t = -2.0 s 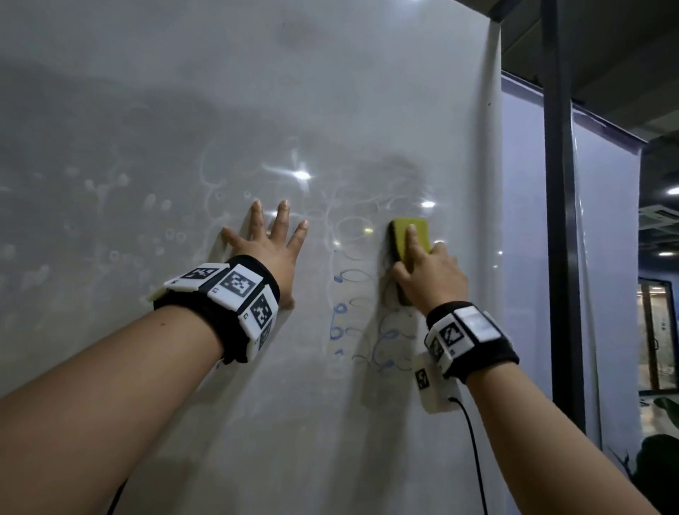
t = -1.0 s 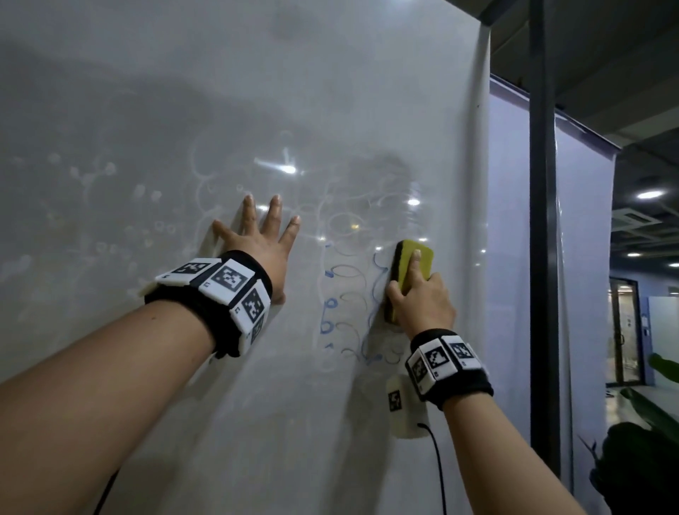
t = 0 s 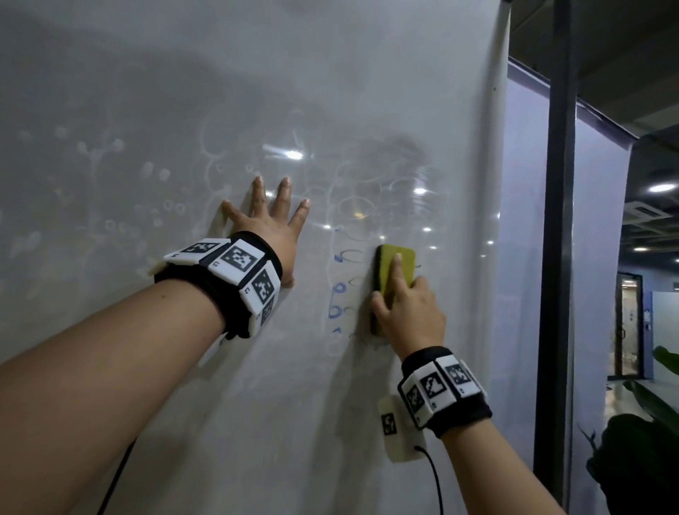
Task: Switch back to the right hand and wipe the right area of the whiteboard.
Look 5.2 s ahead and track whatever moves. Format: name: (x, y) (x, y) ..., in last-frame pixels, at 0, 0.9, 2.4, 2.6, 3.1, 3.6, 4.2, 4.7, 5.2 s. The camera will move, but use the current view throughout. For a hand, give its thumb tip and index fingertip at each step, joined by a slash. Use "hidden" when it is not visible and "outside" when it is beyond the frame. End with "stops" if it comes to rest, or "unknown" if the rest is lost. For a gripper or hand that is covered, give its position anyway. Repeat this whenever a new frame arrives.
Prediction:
yellow sponge eraser: (394, 287) (408, 310) (411, 336) (390, 346) (406, 343) (391, 352) (388, 366) (407, 370) (391, 387)
left hand: (293, 281)/(302, 196) (294, 282)/(302, 197) (299, 289)/(310, 209) (290, 310)/(303, 221) stops
right hand: (377, 290)/(401, 253) (390, 312)/(416, 278) (393, 337)/(420, 300) (374, 348)/(396, 306) (390, 345)/(417, 309) (376, 358)/(397, 317) (373, 370)/(396, 328) (391, 369)/(422, 337) (374, 388)/(400, 345)

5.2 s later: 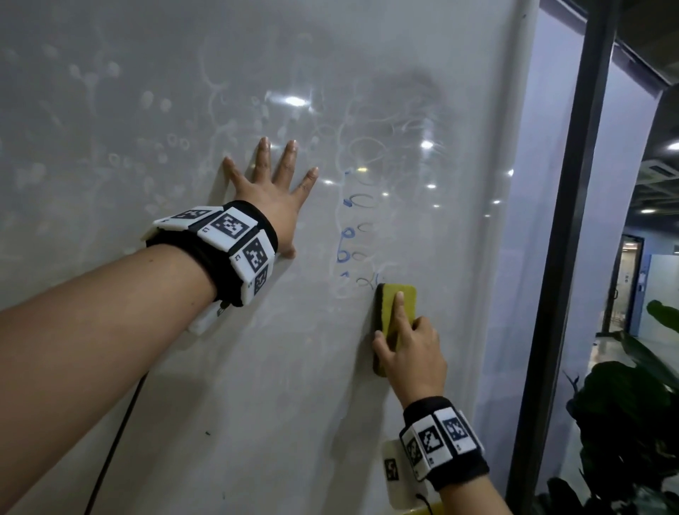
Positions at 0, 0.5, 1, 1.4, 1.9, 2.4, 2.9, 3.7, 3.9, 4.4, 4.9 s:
yellow sponge eraser: (395, 327) (406, 320) (377, 347) (384, 352) (393, 302) (377, 319) (378, 320) (385, 296) (401, 216) (397, 218) (406, 137)
right hand: (378, 328)/(404, 289) (390, 320)/(422, 290) (353, 356)/(373, 322) (364, 359)/(386, 324) (375, 305)/(403, 267) (351, 328)/(374, 289) (356, 324)/(384, 283) (367, 303)/(388, 259) (385, 221)/(405, 180) (380, 223)/(399, 179) (391, 144)/(414, 102)

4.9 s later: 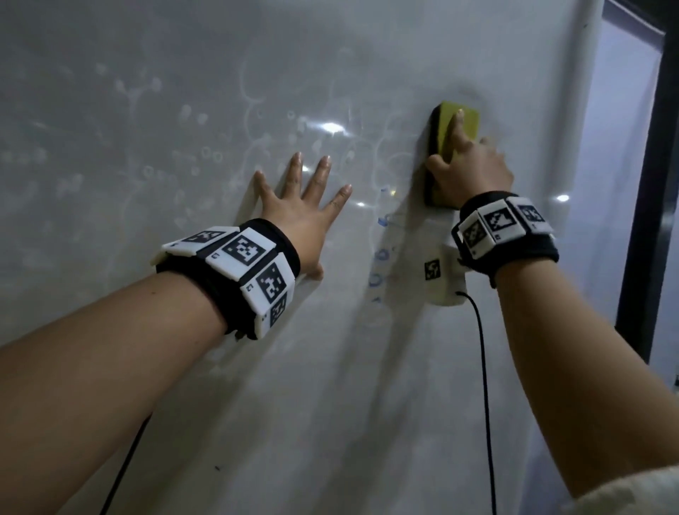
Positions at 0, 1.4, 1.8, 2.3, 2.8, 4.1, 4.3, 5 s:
yellow sponge eraser: (452, 151) (495, 132) (477, 161) (444, 134) (407, 174) (404, 206) (410, 216) (400, 274)
left hand: (323, 273)/(345, 178) (325, 271)/(344, 179) (325, 272)/(345, 180) (325, 271)/(344, 180) (325, 272)/(332, 175) (297, 274)/(293, 171) (278, 277)/(269, 170) (228, 343)/(190, 232)
right hand: (434, 157)/(462, 113) (477, 130)/(512, 101) (459, 175)/(478, 125) (434, 151)/(442, 98) (411, 211)/(394, 170) (399, 233)/(404, 182) (397, 235)/(412, 190) (381, 282)/(410, 244)

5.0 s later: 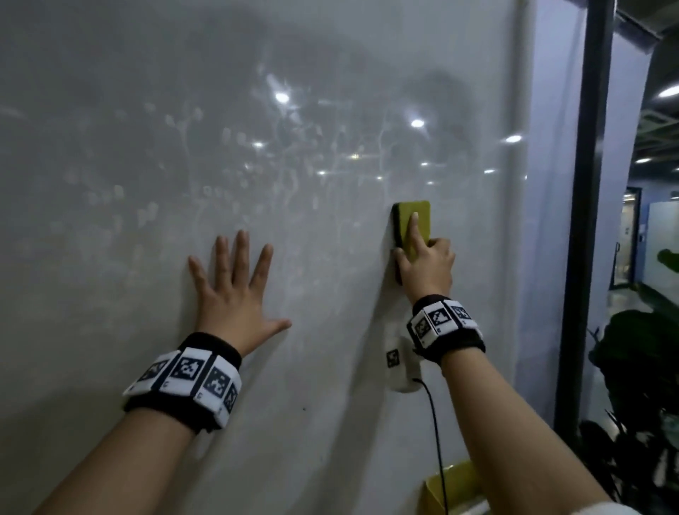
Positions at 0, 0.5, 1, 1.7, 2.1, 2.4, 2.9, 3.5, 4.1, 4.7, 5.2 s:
yellow sponge eraser: (412, 239) (389, 256) (413, 266) (383, 258) (392, 186) (388, 180) (362, 183) (284, 241) (367, 175) (280, 185) (172, 182)
left hand: (297, 315)/(254, 235) (295, 319)/(255, 241) (296, 320)/(256, 242) (296, 318)/(257, 245) (278, 321)/(260, 254) (160, 269)/(96, 201) (155, 270)/(98, 205) (156, 268)/(100, 207) (152, 266)/(90, 205) (154, 265)/(93, 204) (104, 303)/(9, 208)
right hand: (398, 248)/(415, 214) (382, 272)/(392, 237) (400, 275)/(416, 241) (368, 278)/(380, 240) (382, 205)/(393, 162) (370, 186)/(406, 162) (346, 199)/(367, 162) (294, 267)/(289, 226) (354, 184)/(383, 145) (271, 204)/(282, 157) (190, 225)/(163, 171)

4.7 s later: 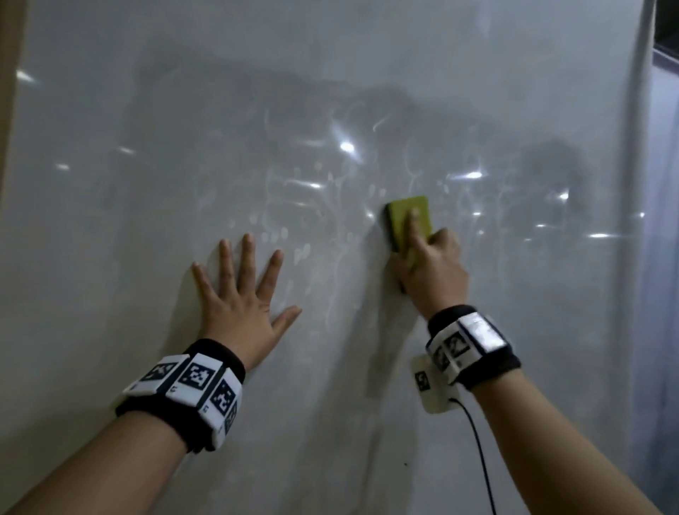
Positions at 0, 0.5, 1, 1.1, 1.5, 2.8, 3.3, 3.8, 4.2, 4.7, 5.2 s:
yellow sponge eraser: (410, 236) (323, 227) (308, 264) (303, 323) (308, 234) (311, 348) (457, 188) (527, 195) (455, 195) (540, 268) (560, 357)
left hand: (298, 298)/(265, 241) (256, 329)/(206, 240) (254, 326)/(207, 238) (250, 327)/(207, 237) (231, 340)/(177, 244) (197, 373)/(173, 269) (313, 364)/(272, 278) (345, 342)/(276, 286) (398, 289)/(373, 234) (394, 300)/(375, 247) (401, 326)/(377, 273)
right hand: (399, 252)/(414, 211) (330, 265)/(318, 217) (316, 297)/(299, 254) (321, 349)/(289, 311) (320, 263)/(299, 228) (330, 370)/(302, 338) (469, 208)/(450, 174) (516, 213)/(525, 177) (444, 225)/(447, 183) (521, 275)/(542, 250) (538, 362)/(560, 336)

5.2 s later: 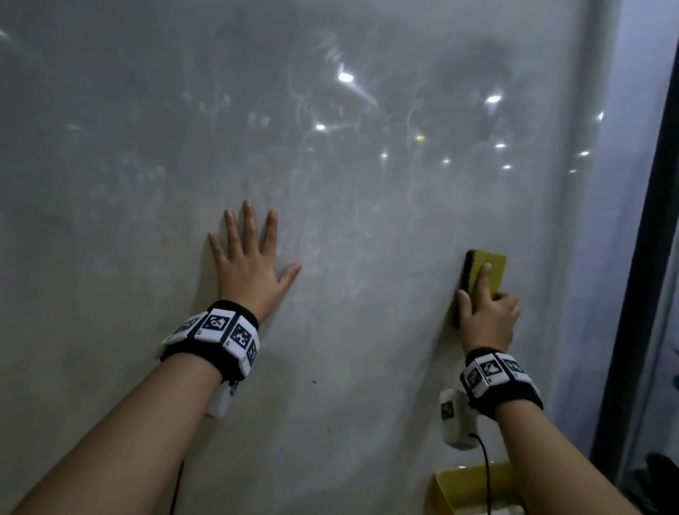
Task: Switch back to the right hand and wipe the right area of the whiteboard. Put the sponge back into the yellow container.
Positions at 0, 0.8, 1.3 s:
yellow sponge eraser: (481, 286) (496, 509) outside
left hand: (301, 260)/(266, 209) outside/(478, 457) outside
right hand: (458, 292)/(485, 265) outside/(503, 497) outside

